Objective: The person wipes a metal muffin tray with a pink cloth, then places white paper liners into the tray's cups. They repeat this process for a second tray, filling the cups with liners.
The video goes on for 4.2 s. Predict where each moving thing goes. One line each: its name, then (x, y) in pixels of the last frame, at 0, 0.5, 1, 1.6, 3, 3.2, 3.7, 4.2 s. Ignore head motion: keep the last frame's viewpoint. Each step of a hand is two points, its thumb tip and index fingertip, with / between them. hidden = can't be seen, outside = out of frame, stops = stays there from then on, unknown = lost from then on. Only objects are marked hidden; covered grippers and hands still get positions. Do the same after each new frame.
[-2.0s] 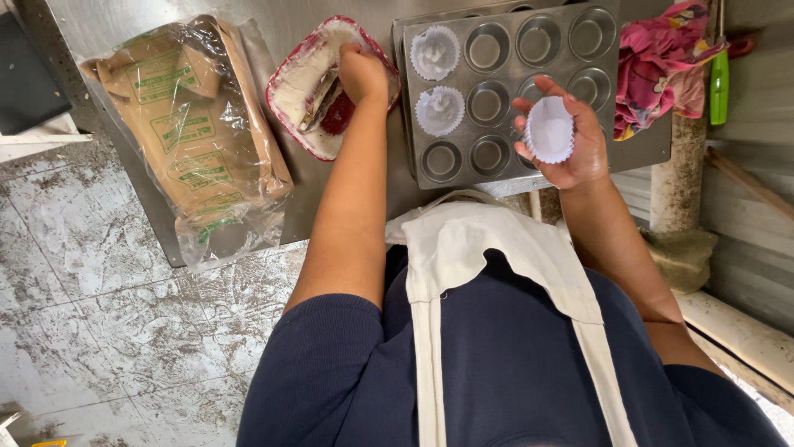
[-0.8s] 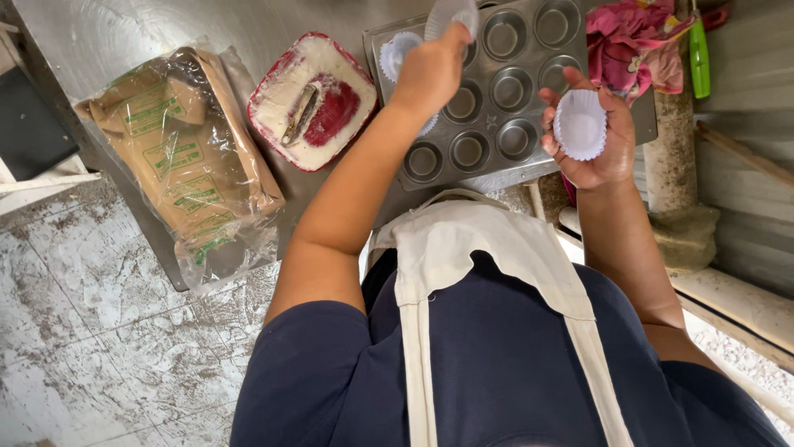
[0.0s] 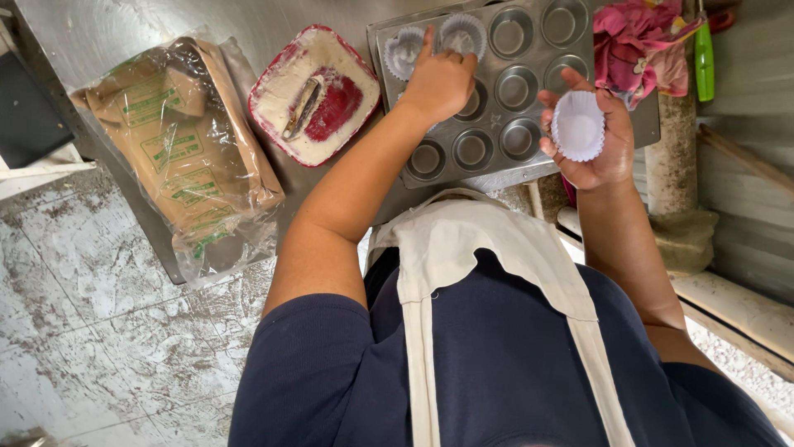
red plastic tub of white grease: (314, 96) (314, 96) (314, 96) (308, 87) (310, 52) stops
pink patterned cloth: (639, 50) (639, 50) (639, 50) (639, 50) hidden (600, 43) (631, 64) (650, 52)
stack of white paper liners: (578, 125) (571, 119) (541, 123) (533, 133) (665, 184) (666, 188) (668, 172) (660, 156)
left hand: (468, 79)/(464, 68) (378, 140)/(379, 133) (325, 161)/(329, 166) (272, 134)/(270, 134) unknown
right hand: (604, 91)/(569, 79) (595, 84)/(563, 76) (561, 88)/(529, 84) (550, 97)/(519, 94) (699, 164)/(674, 142) (699, 171)/(675, 148) (702, 154)/(672, 131) (697, 137)/(665, 114)

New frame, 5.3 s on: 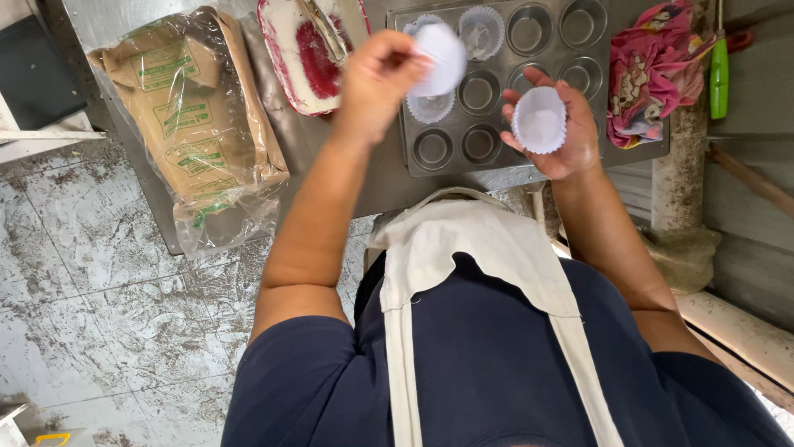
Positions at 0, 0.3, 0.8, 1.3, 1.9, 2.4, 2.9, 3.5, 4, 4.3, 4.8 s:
red plastic tub of white grease: (313, 50) (313, 50) (313, 50) (322, 59) (323, 66) (323, 66) (323, 66) (323, 66) (323, 66) (324, 60) (339, 68)
stack of white paper liners: (540, 120) (563, 133) (562, 137) (571, 134) (578, 133) (575, 134) (522, 130) (514, 134) (534, 141) (538, 140) (555, 135)
white paper liner: (435, 60) (335, 65) hidden hidden (437, 130) (439, 150) (440, 141) stops
white paper liner: hidden hidden hidden hidden hidden hidden hidden (476, 103) (336, 77) (350, 82) (371, 89)
left hand: (425, 67)/(420, 56) (337, 65)/(330, 62) (347, 96)/(348, 93) (353, 97)/(354, 97) (422, 152)/(429, 147) (435, 180)/(429, 171) (491, 168)/(508, 146) (456, 123)/(451, 114) (338, 84)/(337, 84) (359, 96)/(356, 94) (366, 78)/(370, 82)
right hand: (565, 83)/(531, 73) (587, 98)/(555, 88) (587, 104)/(554, 93) (596, 98)/(563, 92) (606, 98)/(572, 93) (603, 100)/(570, 95) (547, 95)/(514, 85) (531, 98)/(499, 91) (554, 104)/(524, 97) (559, 104)/(526, 96) (581, 99)/(545, 89)

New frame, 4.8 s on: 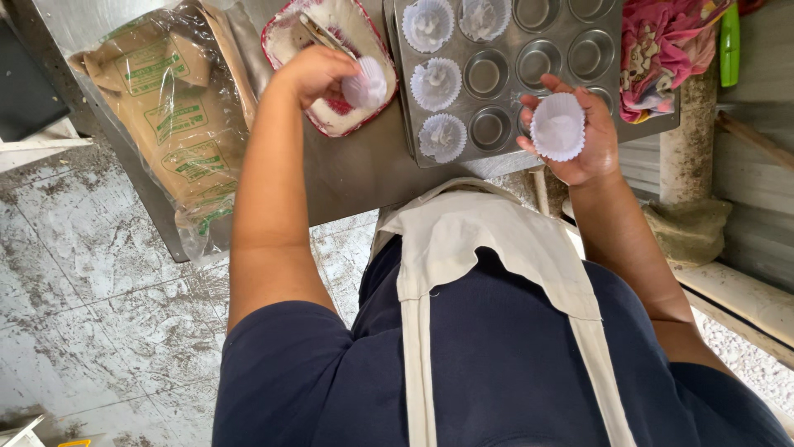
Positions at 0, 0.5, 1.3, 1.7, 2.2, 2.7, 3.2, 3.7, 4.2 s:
stack of white paper liners: (558, 127) (595, 131) (584, 125) (554, 101) (524, 108) (550, 105) (546, 109) (553, 108) (586, 111)
white paper liner: (363, 83) (492, 45) (488, 68) (486, 61) stops
white paper liner: hidden hidden hidden hidden (524, 89) (334, 53) (362, 82) (401, 86) (456, 90)
left hand: (358, 72)/(363, 76) (481, 78)/(484, 71) (495, 118)/(478, 87) (525, 127)/(535, 91) (515, 129)/(505, 113) (333, 60)/(332, 55) (355, 94)/(361, 87) (359, 103)/(360, 103) (439, 102)/(445, 96)
right hand: (584, 88)/(547, 79) (631, 94)/(592, 78) (615, 87)/(576, 75) (586, 62)/(548, 55) (542, 58)/(508, 51) (574, 66)/(542, 62) (573, 68)/(538, 65) (579, 68)/(543, 64) (621, 72)/(581, 61)

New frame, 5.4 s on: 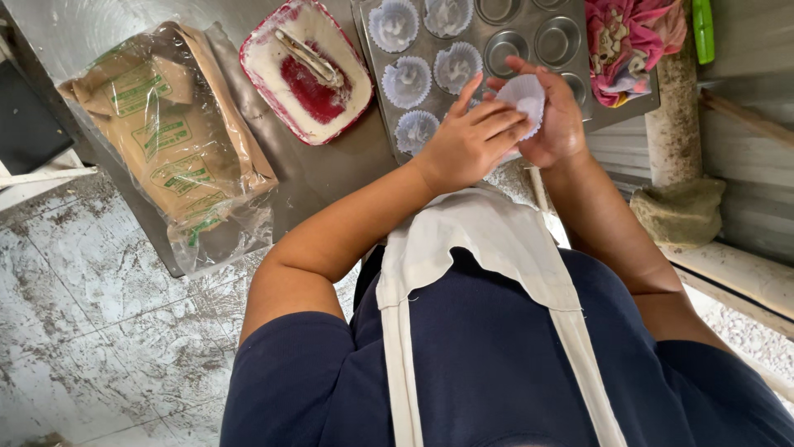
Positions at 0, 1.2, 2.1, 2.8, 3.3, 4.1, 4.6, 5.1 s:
red plastic tub of white grease: (306, 71) (307, 68) (310, 71) (310, 71) (310, 71) (310, 71) (310, 71) (316, 84)
stack of white paper liners: (522, 107) (534, 104) (561, 99) (592, 120) (588, 115) hidden hidden hidden
white paper liner: (517, 102) hidden (367, 33) outside outside (511, 0) stops
white paper liner: hidden hidden hidden hidden hidden (512, 64) (342, 106) (378, 87)
left hand: (511, 150)/(525, 125) (355, 82)/(354, 79) (356, 29)/(360, 27) (493, 25)/(484, 18) (516, 32)/(492, 10) (488, 88)/(488, 76) (350, 112)/(343, 107) (372, 107)/(368, 114)
right hand: (546, 68)/(513, 62) (557, 60)/(525, 58) (588, 57)/(555, 51) (628, 81)/(594, 71) (623, 75)/(587, 67) (574, 36)/(525, 36) (549, 53)/(510, 56) (560, 58)/(520, 60)

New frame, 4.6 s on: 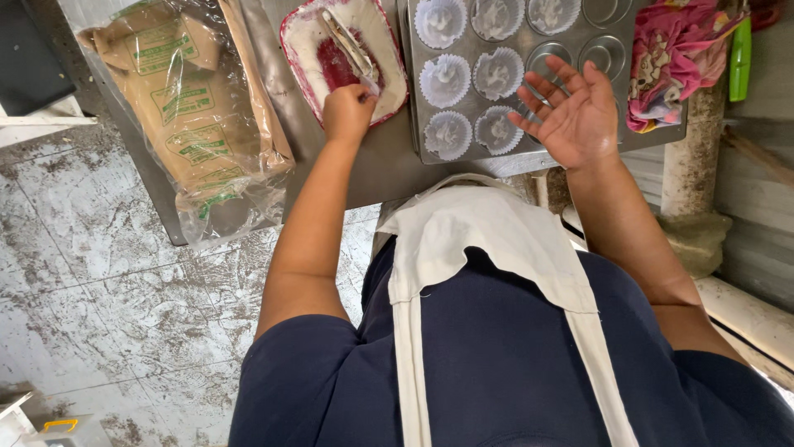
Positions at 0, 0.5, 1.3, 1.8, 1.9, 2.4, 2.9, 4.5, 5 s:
red plastic tub of white grease: (342, 58) (345, 60) (359, 59) stops
clear plastic bag with cardboard: (189, 109) (189, 109) (189, 109) (189, 109) (189, 109) (189, 109) (189, 109) (217, 80) (337, 1)
white paper liner: (370, 87) (413, 73) (511, 41) (578, 55) (576, 56) (557, 46) (532, 71) stops
brown cardboard sleeve: hidden hidden hidden hidden hidden hidden hidden (250, 91) (210, 151)
stack of white paper liners: hidden hidden hidden hidden hidden hidden hidden (247, 80) (211, 145)
left hand: (375, 95)/(368, 89) (396, 93)/(391, 100) (487, 51)/(491, 54) (549, 92)/(550, 80) (552, 93)/(552, 81) (549, 103)/(547, 75) (327, 127)/(325, 123) (258, 107)/(220, 78) (249, 178)/(179, 108)
right hand: (593, 64)/(551, 61) (603, 70)/(561, 66) (677, 77)/(632, 63) (731, 98)/(687, 83) (726, 93)/(681, 77) (553, 82)/(550, 59) (511, 73)/(515, 43) outside outside

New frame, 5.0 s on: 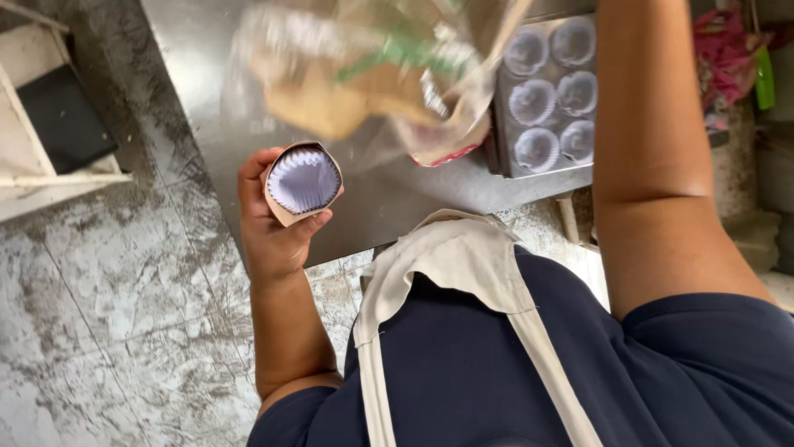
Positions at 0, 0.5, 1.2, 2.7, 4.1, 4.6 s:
clear plastic bag with cardboard: (372, 68) (524, 32) outside outside stops
brown cardboard sleeve: (301, 185) (483, 115) (541, 50) (505, 62) outside hidden
stack of white paper liners: (303, 180) (483, 115) (550, 49) (514, 57) (686, 138) (707, 132)
left hand: (330, 207)/(280, 150) (497, 149)/(467, 89) (558, 84)/(533, 26) (524, 90)/(491, 36) outside outside
right hand: outside outside outside outside (706, 133)/(721, 123) (721, 125)/(731, 114)

